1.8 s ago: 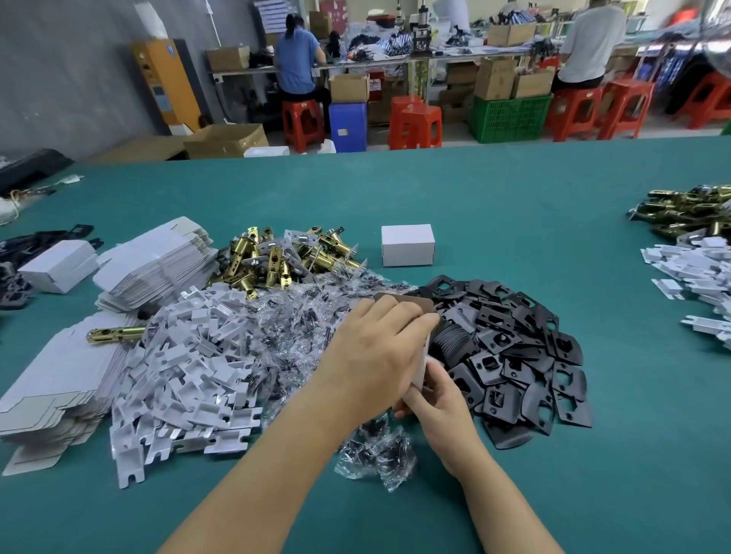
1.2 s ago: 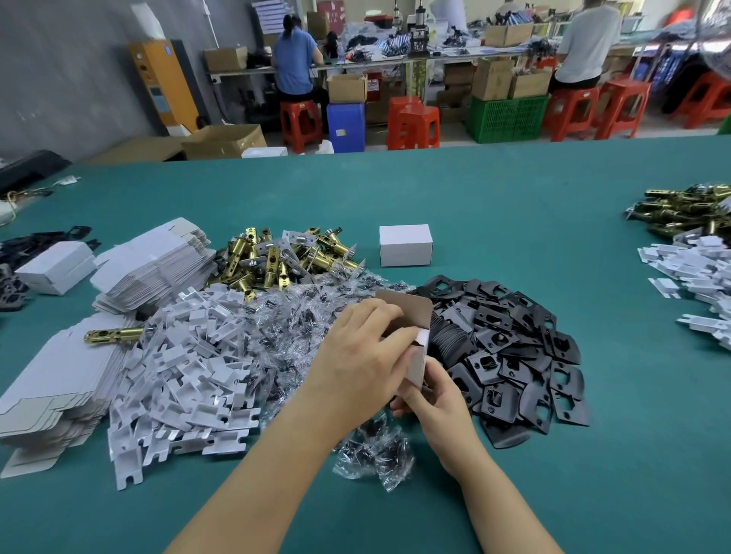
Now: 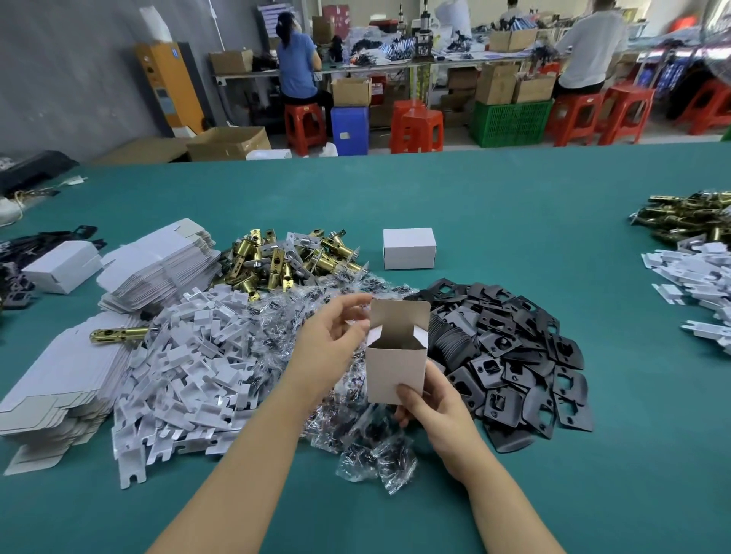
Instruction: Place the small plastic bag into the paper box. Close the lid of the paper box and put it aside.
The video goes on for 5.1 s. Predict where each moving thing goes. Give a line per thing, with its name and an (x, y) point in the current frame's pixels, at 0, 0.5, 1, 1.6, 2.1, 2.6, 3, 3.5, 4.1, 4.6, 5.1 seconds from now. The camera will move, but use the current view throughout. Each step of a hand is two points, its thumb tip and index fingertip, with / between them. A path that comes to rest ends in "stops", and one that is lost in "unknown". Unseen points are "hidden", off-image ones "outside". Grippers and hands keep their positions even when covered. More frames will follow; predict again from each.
small white paper box: (396, 360) (386, 366) (388, 378) (388, 383) (388, 390) stops
left hand: (364, 323)/(375, 299) (378, 323)/(395, 315) (378, 339)/(394, 334) (368, 313)/(390, 355) (387, 356)/(406, 346) (398, 368)/(402, 336) (397, 370)/(401, 336) (393, 360)/(400, 335) (390, 355)/(403, 338) (391, 355)/(404, 339) (392, 361)/(405, 339)
right hand: (398, 387)/(395, 359) (388, 393)/(391, 358) (398, 389)/(409, 349) (404, 387)/(410, 356) (404, 384)/(418, 353) (404, 387)/(407, 352) (403, 387)/(413, 343) (394, 390)/(406, 349) (394, 389)/(393, 350) (395, 390)/(394, 351) (396, 387)/(399, 352)

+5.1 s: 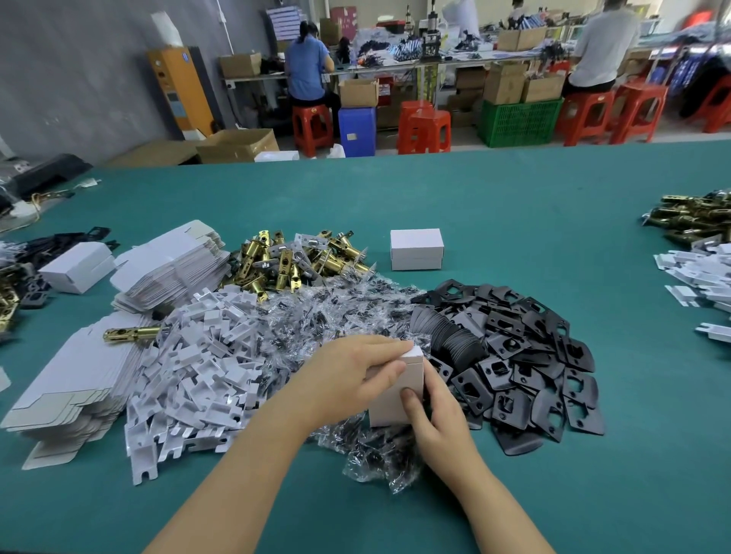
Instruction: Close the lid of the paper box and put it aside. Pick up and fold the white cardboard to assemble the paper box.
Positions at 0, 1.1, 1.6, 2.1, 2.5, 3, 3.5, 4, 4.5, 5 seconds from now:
small white paper box: (396, 390) (411, 383) (385, 252) (419, 231) stops
white folding cardboard box: (79, 368) (79, 368) (79, 368) (79, 368) (79, 368) (79, 368) (79, 368) (79, 368) (96, 352) (100, 352)
left hand: (400, 362)/(413, 340) (391, 358)/(404, 330) (361, 262)/(362, 257) (398, 234)/(394, 227) (411, 244)/(392, 233) (398, 248)/(389, 230) (389, 280)/(400, 270) (109, 366)/(111, 355) (111, 355)/(67, 353) (89, 349)/(71, 323)
right hand: (403, 388)/(407, 353) (423, 378)/(428, 343) (402, 385)/(394, 389) (396, 386)/(394, 389) (395, 386)/(391, 385) (395, 382)/(393, 390) (400, 381)/(397, 392) (401, 389)/(396, 397) stops

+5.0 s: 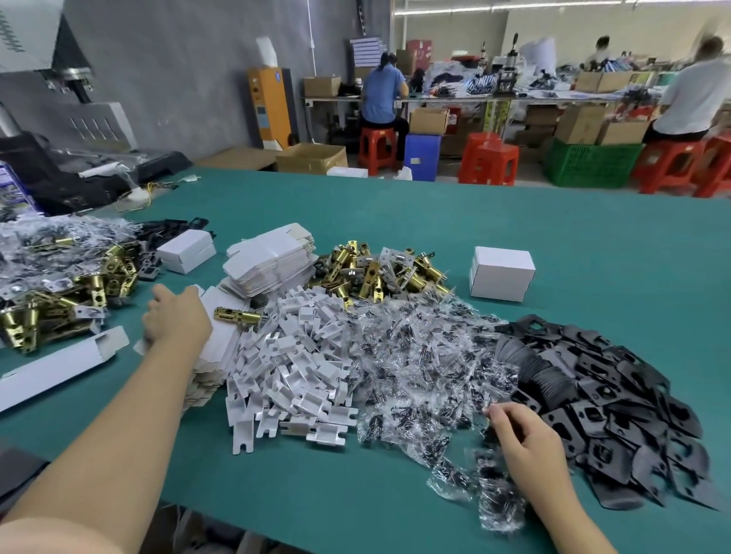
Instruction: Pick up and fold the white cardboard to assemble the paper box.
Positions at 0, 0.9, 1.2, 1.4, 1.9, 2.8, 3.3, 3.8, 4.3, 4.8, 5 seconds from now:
white folding cardboard box: (214, 328) (259, 292) (407, 347) (480, 375) (493, 393) (514, 406) (524, 414) (518, 415) (504, 409) (499, 400) (497, 400)
left hand: (202, 323)/(191, 298) (236, 287)/(231, 270) (389, 332)/(379, 309) (460, 359)/(455, 332) (494, 348)/(529, 364) (498, 384)/(503, 342) (511, 386)/(514, 352) (529, 386)/(492, 384) (497, 371)/(466, 317) (479, 373)/(485, 367) (473, 372)/(480, 370)
right hand: (491, 413)/(484, 419) (493, 410)/(485, 417) (525, 390)/(510, 387) (511, 357)/(471, 357) (486, 379)/(507, 336) (547, 355)/(481, 361) (561, 375)/(482, 377) (510, 386)/(477, 385) (518, 386)/(483, 376) (507, 382)/(493, 367) (506, 384)/(493, 368)

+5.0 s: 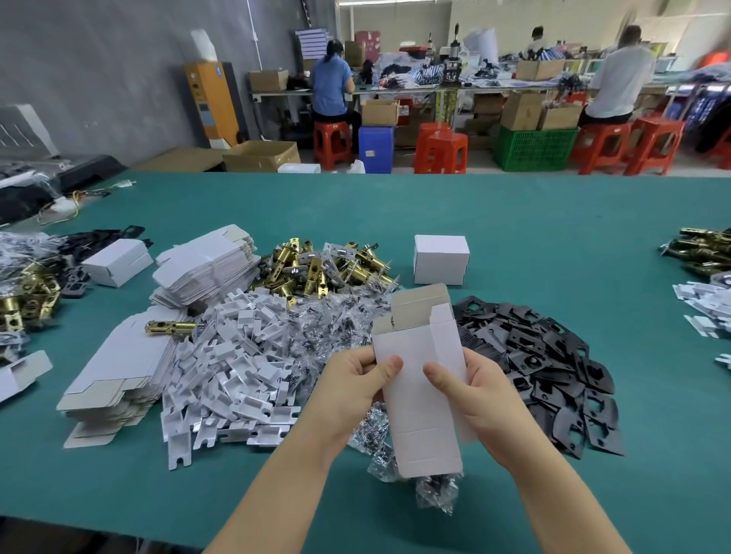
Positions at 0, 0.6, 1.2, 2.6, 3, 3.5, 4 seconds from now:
white folding cardboard box: (420, 383) (416, 404) (422, 433) (444, 439) stops
left hand: (397, 358)/(407, 355) (398, 360)/(374, 325) (408, 391)/(397, 360) (409, 370)/(420, 382) (412, 374)/(415, 368) (434, 382)/(438, 388) (428, 381)/(431, 388)
right hand: (425, 366)/(419, 353) (428, 379)/(434, 333) (438, 405)/(434, 383) (450, 395)/(441, 380) (451, 397)/(442, 384) (450, 399)/(437, 387) (451, 398)/(444, 387)

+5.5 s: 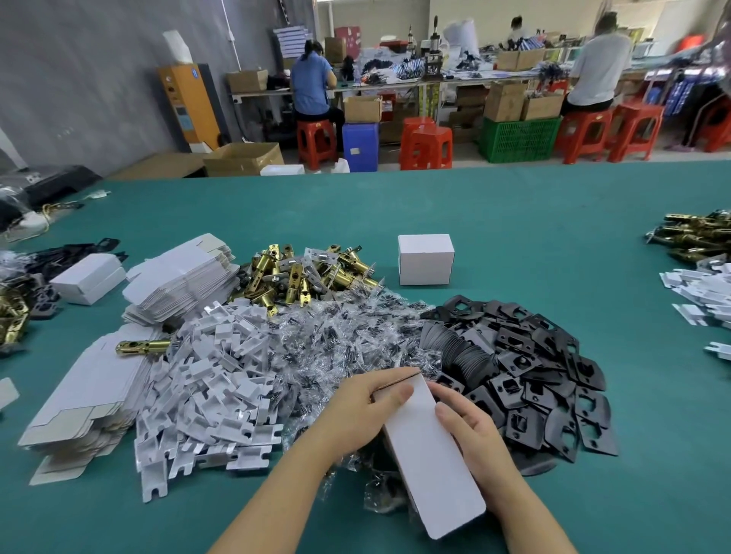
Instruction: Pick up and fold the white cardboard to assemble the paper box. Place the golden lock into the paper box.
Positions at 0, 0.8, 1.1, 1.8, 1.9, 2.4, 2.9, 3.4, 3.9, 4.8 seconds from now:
white folding cardboard box: (428, 448) (427, 449) (425, 448) (428, 449) (429, 448) (431, 450) (435, 442) (445, 429) (411, 373) (417, 372)
left hand: (407, 374)/(421, 366) (409, 373)/(422, 372) (396, 368)/(411, 374) (400, 368)/(419, 371) (403, 370)/(420, 365) (406, 388)/(421, 364) (406, 384)/(414, 356) (383, 401)/(421, 363) (413, 401)/(417, 383) (315, 293)/(310, 271)
right hand: (435, 410)/(422, 386) (432, 411)/(420, 385) (429, 413)/(417, 383) (429, 415)/(417, 387) (424, 412)/(419, 386) (429, 415)/(421, 388) (435, 406)/(429, 383) (448, 397)/(438, 384) (433, 408)/(430, 378) (424, 411)/(427, 391)

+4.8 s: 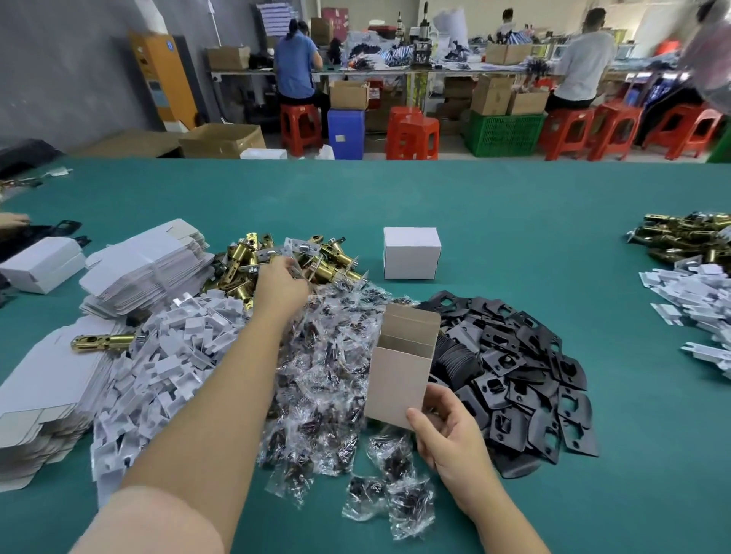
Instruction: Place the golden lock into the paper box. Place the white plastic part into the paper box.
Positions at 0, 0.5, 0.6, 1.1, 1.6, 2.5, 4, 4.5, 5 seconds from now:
white folding cardboard box: (401, 371) (395, 375) (396, 374) (392, 373) (390, 375) (388, 384) (378, 383) (381, 382) (389, 382)
golden lock latch: (274, 264) (275, 260) (277, 261) (271, 248) (370, 266) (389, 349) hidden hidden hidden
left hand: (295, 286)/(290, 263) (273, 268)/(266, 247) (280, 267)/(275, 253) (281, 244)/(274, 242) (365, 232)/(371, 220) (393, 332)/(397, 313) (377, 417)/(359, 350) (383, 404)/(385, 381) (299, 351)/(305, 343)

